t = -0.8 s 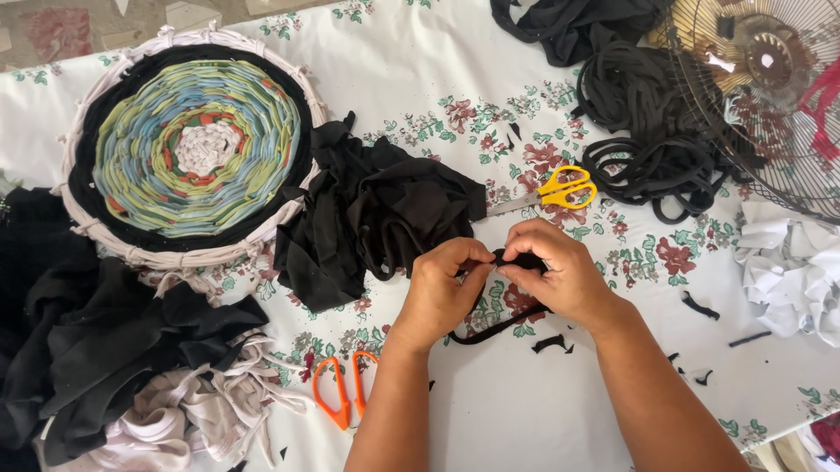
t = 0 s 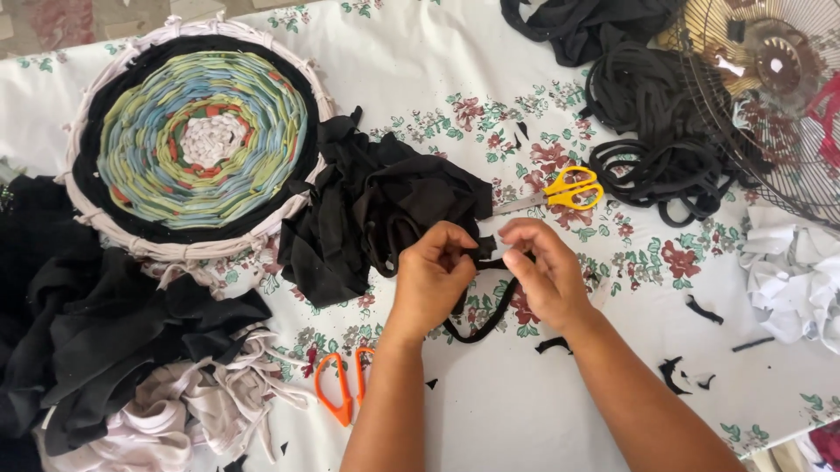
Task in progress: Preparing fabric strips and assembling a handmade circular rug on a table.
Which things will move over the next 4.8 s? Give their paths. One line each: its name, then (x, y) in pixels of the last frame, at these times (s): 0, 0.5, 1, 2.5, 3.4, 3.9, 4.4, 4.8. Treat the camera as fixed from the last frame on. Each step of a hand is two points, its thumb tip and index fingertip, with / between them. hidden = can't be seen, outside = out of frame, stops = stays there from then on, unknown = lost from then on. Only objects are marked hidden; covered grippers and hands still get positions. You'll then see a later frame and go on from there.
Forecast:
black fabric strip: (493, 264) (501, 257) (508, 265) (529, 278) (502, 254) (503, 253) (508, 262) (508, 263)
left hand: (469, 257)/(470, 248) (486, 261)/(480, 246) (488, 267)/(475, 250) (517, 297)/(527, 280) (500, 252)/(488, 242) (498, 257)/(504, 243) (504, 264)/(512, 270) (502, 263)/(503, 262)
right hand: (512, 254)/(507, 244) (512, 251)/(508, 257) (522, 241)/(500, 247) (543, 244)/(545, 258) (513, 243)/(500, 247) (521, 241)/(508, 241) (521, 248)/(515, 239) (518, 251)/(514, 242)

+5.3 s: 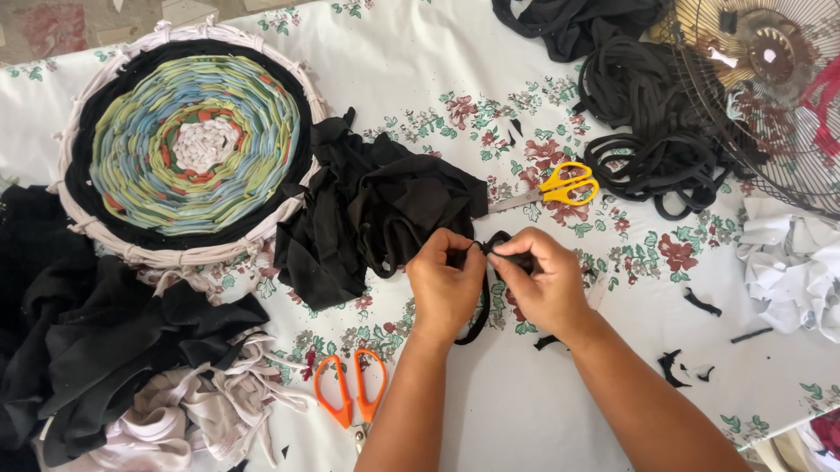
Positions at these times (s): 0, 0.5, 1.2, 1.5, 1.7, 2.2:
black fabric strip: (488, 249) (498, 258) (492, 255) (485, 247) (505, 235) (519, 232)
left hand: (474, 246)/(468, 247) (496, 260)/(488, 278) (473, 241)/(462, 277) (464, 234)/(461, 256) (517, 256)/(508, 252) (378, 214)/(365, 219)
right hand: (494, 259)/(502, 256) (534, 218)/(526, 227) (529, 214)/(529, 205) (513, 226)/(516, 209) (460, 281)/(465, 236) (591, 187)/(592, 182)

